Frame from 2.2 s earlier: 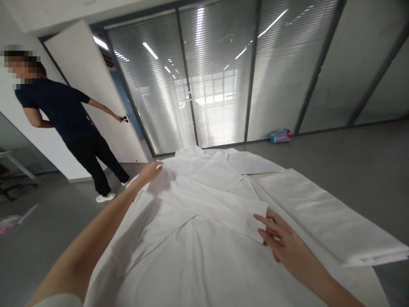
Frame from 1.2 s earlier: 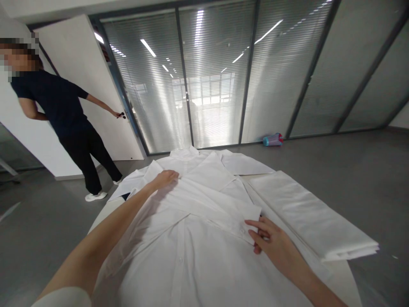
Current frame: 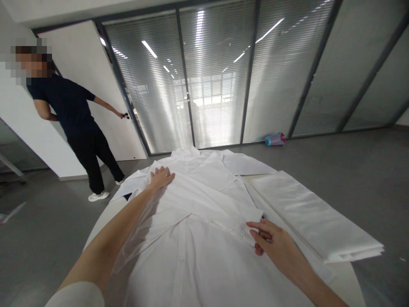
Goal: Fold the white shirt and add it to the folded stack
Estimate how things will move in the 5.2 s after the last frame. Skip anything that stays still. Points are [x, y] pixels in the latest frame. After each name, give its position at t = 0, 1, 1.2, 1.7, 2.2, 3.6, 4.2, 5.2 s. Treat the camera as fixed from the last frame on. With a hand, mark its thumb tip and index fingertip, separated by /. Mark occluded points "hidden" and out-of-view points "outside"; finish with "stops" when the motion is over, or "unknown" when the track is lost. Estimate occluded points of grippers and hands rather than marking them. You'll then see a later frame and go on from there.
left hand: [175, 174]/[169, 169] [190, 181]/[195, 178] [178, 174]/[183, 171] [179, 173]/[179, 173] [166, 175]/[167, 170] [155, 185]/[152, 176] [188, 191]/[189, 179] [185, 177]/[186, 176]

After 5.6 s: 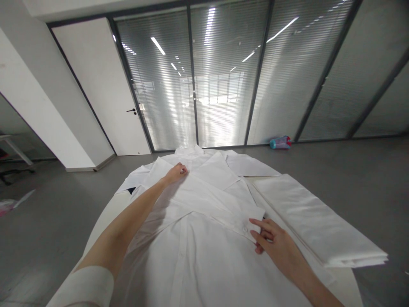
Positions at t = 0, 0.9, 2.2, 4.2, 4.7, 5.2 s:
left hand: [186, 173]/[187, 173] [188, 193]/[191, 182] [139, 186]/[139, 187] unknown
right hand: [252, 229]/[246, 222] [252, 230]/[247, 223] [251, 231]/[244, 225] [205, 207]/[211, 192] [206, 208]/[211, 192] unknown

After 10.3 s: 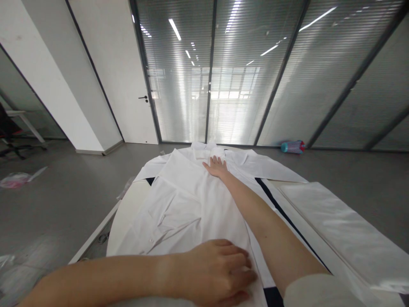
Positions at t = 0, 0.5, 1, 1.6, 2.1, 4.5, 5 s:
white button-up shirt: [195, 216] [195, 213] [191, 220] [194, 218] [203, 221] [208, 204] [204, 207]
left hand: outside/[251, 284] [254, 302]/[264, 299] [166, 166]/[167, 177] [164, 174]/[161, 172] unknown
right hand: [203, 163]/[211, 158] [202, 157]/[211, 153] [175, 186]/[176, 187] outside/[90, 302] outside unknown

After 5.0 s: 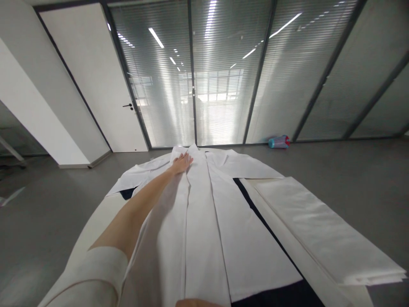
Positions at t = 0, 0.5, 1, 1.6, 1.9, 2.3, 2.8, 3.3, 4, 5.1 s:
white button-up shirt: [186, 213] [185, 210] [183, 209] [178, 223] [176, 232] [171, 242] [174, 242] [176, 236] [178, 219] [178, 217]
left hand: [192, 160]/[190, 155] [198, 164]/[198, 160] [208, 198]/[210, 183] outside/[181, 298] outside outside outside outside [145, 231]/[131, 247] [138, 241]/[136, 240]

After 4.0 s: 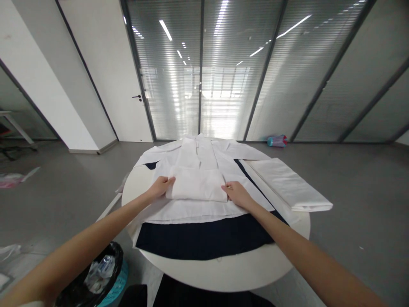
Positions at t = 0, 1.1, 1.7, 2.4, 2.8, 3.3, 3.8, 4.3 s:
left hand: [178, 177]/[168, 188] [172, 185]/[169, 187] [190, 189]/[191, 178] [198, 190]/[202, 182] [190, 187]/[193, 176] [193, 183]/[196, 174] [194, 184]/[198, 175] [204, 151]/[204, 147]
right hand: [222, 186]/[225, 195] [225, 192]/[221, 187] [223, 189]/[220, 188] [196, 165]/[196, 172] [219, 164]/[221, 171] [204, 172]/[210, 178] [217, 172]/[224, 179] [215, 173]/[222, 181]

